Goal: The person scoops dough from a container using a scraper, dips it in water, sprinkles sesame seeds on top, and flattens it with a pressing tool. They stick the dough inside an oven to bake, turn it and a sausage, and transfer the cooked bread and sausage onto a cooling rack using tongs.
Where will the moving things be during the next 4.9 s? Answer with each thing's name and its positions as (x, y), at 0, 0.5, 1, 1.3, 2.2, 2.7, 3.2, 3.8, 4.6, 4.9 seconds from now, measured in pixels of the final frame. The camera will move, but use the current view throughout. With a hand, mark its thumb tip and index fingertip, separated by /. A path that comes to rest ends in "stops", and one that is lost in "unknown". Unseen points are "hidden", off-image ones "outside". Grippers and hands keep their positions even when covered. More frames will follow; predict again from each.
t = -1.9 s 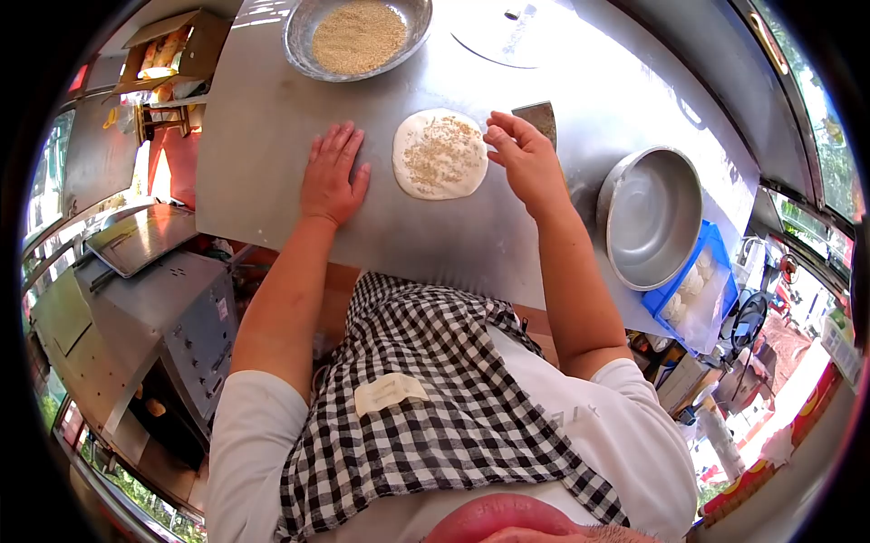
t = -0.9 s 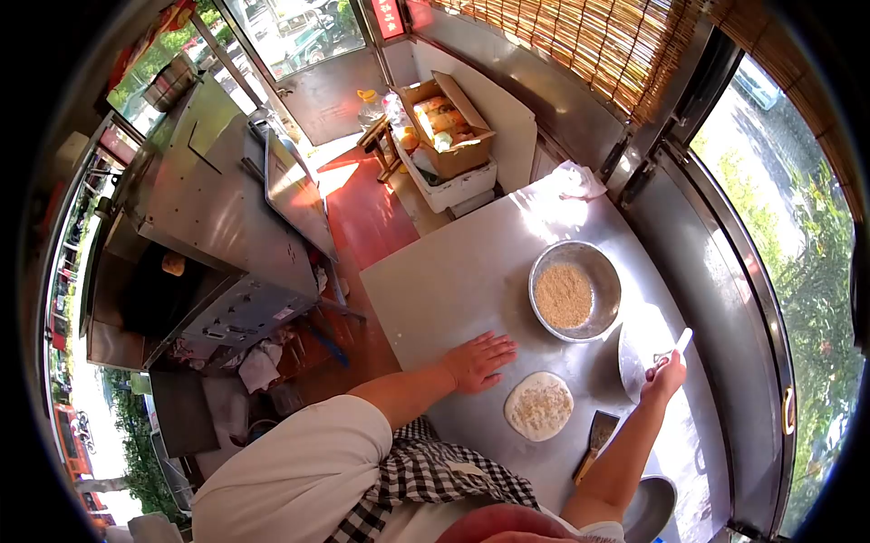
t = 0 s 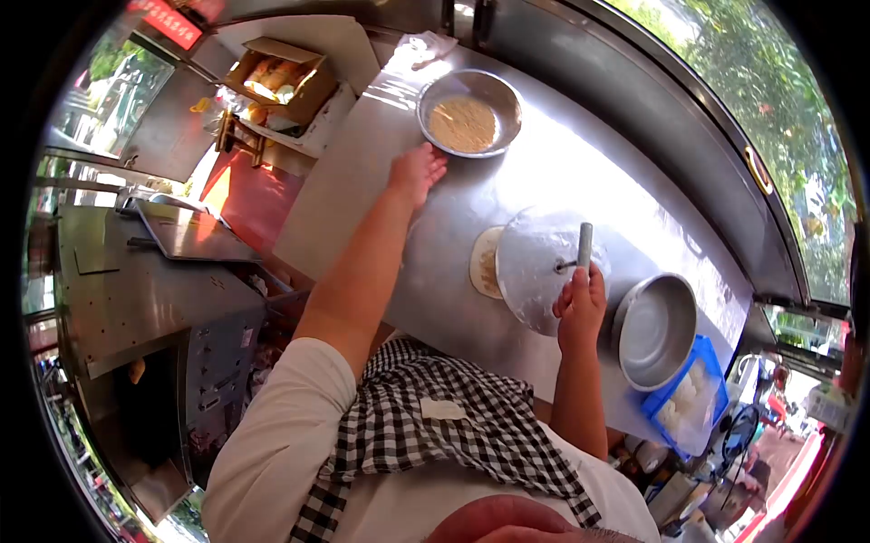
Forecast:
round metal press with handle: (552, 269) (512, 263) (510, 262) (503, 259) (509, 258) stops
left hand: (429, 144)/(435, 147) (440, 224)/(441, 215) (493, 252)/(506, 232) (507, 247)/(514, 221) (505, 234)/(518, 207) (507, 234)/(518, 205) (474, 217)/(474, 187) (447, 215)/(442, 190) stops
right hand: (580, 266)/(578, 258) (518, 270)/(528, 258) (545, 270)/(554, 258) (526, 255)/(546, 234) (531, 243)/(551, 221) (527, 243)/(549, 220) (584, 231)/(600, 215) unknown

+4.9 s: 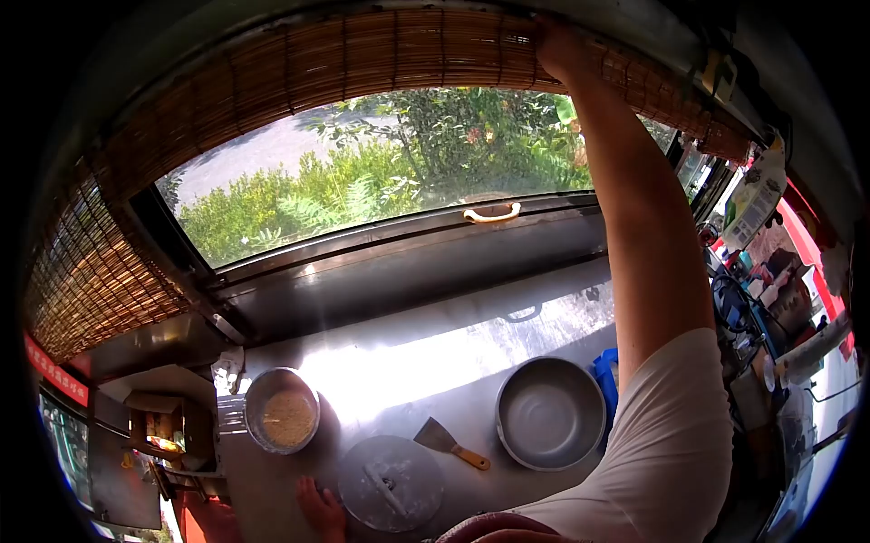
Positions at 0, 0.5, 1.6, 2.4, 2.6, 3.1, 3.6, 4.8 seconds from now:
wide bamboo roller blind: (415, 52) (402, 56) (406, 52) (546, 288) stops
left hand: (325, 491)/(310, 479) (327, 491)/(308, 480) (326, 492)/(309, 480) (327, 493)/(309, 480) (326, 491)/(308, 477) (324, 492)/(310, 480) (379, 484)/(358, 464) (373, 473)/(359, 451)
right hand: (535, 28)/(535, 15) (553, 28)/(560, 29) (566, 31)/(562, 30) (521, 240)/(517, 247) (506, 242)/(501, 247) (414, 439)/(412, 431) (390, 478)/(383, 455) (389, 471)/(385, 446)

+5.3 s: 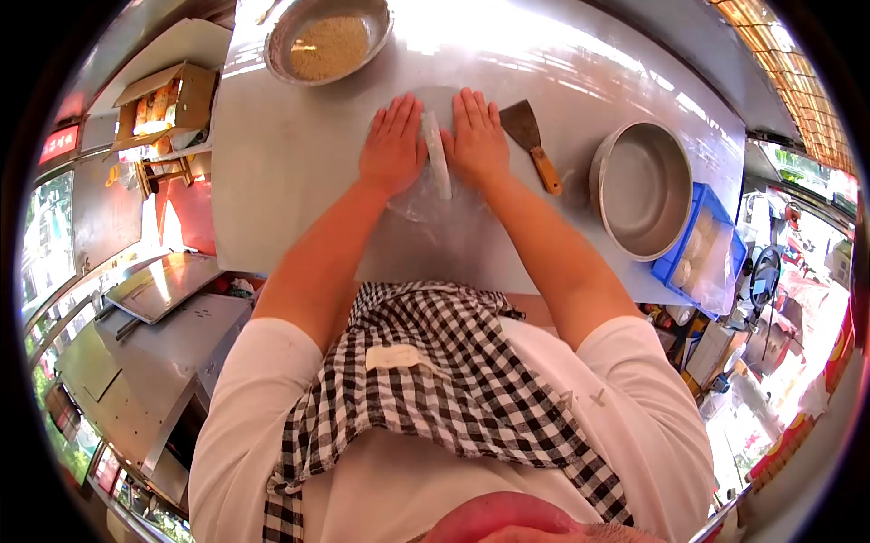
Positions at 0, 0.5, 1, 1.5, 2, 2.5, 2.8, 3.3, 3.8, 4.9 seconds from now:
round metal press with handle: (435, 153) (435, 152) (434, 154) (433, 155) (430, 156) (438, 165) (369, 130) (329, 193) (431, 166) (440, 151)
left hand: (422, 142)/(416, 106) (424, 146)/(416, 109) (428, 159)/(417, 118) (430, 153)/(420, 115) (452, 154)/(445, 152) (444, 140)/(434, 140) (321, 139)/(323, 131) (319, 194)/(315, 190) (450, 167)/(445, 162) (430, 151)/(417, 112)
right hand: (442, 131)/(460, 95) (446, 144)/(463, 110) (446, 145)/(464, 113) unknown

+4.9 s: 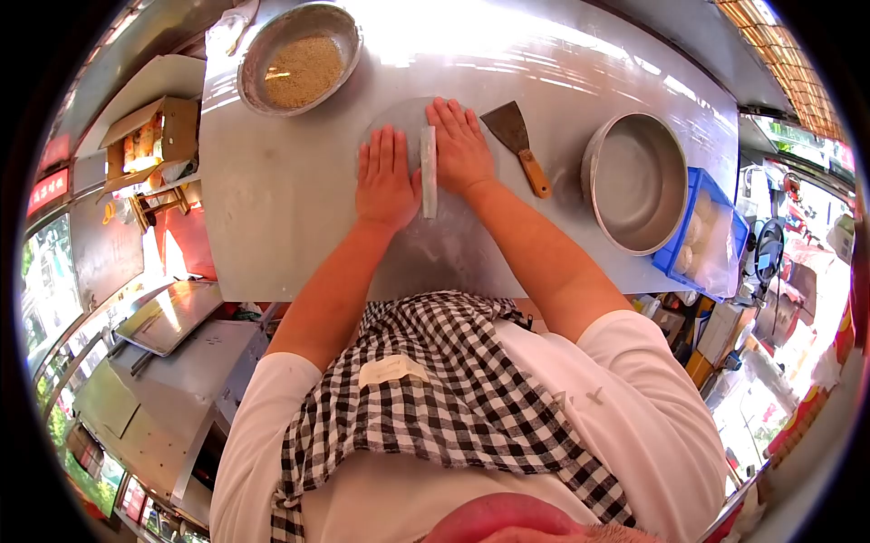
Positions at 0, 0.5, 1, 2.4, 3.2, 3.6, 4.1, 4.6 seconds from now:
sesame-topped flat dough: hidden hidden hidden (423, 174) (421, 174) (402, 183) (383, 249) (333, 328)
round metal press with handle: (427, 167) (426, 169) (429, 166) (292, 227) stops
left hand: (417, 169)/(399, 132) (413, 174)/(398, 135) (415, 171)/(397, 135) (275, 237)/(273, 229) (315, 225)/(297, 204) (385, 195)/(388, 184) (375, 246)/(381, 226) (348, 319)/(338, 307)
right hand: (429, 140)/(431, 105) (485, 131)/(498, 103) (438, 157)/(448, 117) (457, 153)/(471, 138) (451, 146)/(453, 148) (403, 193)/(410, 183) (383, 333)/(390, 316) (361, 408)/(349, 395)

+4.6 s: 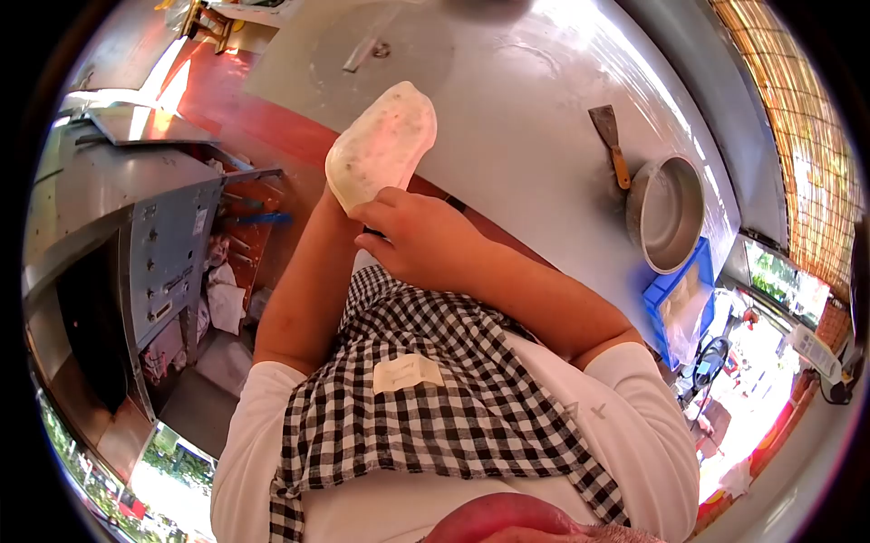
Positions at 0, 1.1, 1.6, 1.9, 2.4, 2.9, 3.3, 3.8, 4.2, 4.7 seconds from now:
sesame-topped flat dough: (382, 144) (97, 346) (107, 342) (106, 339) (109, 328) (95, 331) (105, 316) (101, 312) (92, 318) (93, 311)
left hand: (408, 145)/(412, 122) (79, 356)/(78, 355) (99, 332)/(95, 327) (96, 328)/(92, 323) (91, 330)/(86, 317) (98, 312)/(85, 306) (83, 303)/(74, 303) (86, 292)/(78, 286) (80, 305)/(69, 299) (95, 299)/(79, 291)
right hand: (367, 242)/(360, 219) (156, 290)/(156, 276) (138, 311)/(137, 299) (134, 309)/(134, 298) (148, 291)/(146, 279) (159, 285)/(160, 271) (156, 294)/(156, 280) (159, 298)/(160, 286) (158, 302)/(160, 290) (159, 308)/(161, 298)

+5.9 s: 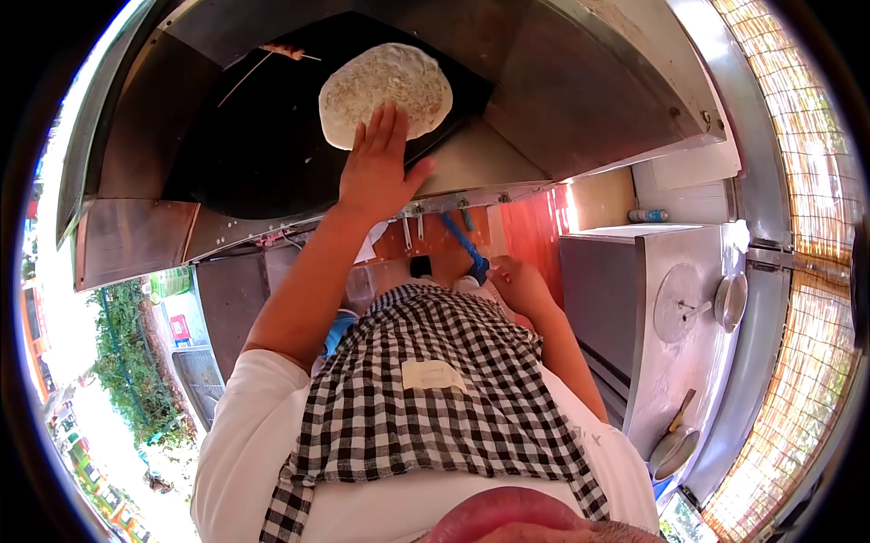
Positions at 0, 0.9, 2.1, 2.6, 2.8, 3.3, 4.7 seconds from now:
left hand: (430, 165)/(404, 108) (389, 133)/(353, 92) (431, 137)/(418, 86) (405, 67)/(379, 31) (412, 57)/(386, 27) (430, 108)/(419, 65) (315, 144)/(289, 122)
right hand: (491, 275)/(493, 266) (490, 275)/(491, 265) (485, 269)/(489, 261) (491, 277)/(495, 268) (496, 280)/(501, 271) (505, 276)/(509, 269) (523, 269)/(525, 258)

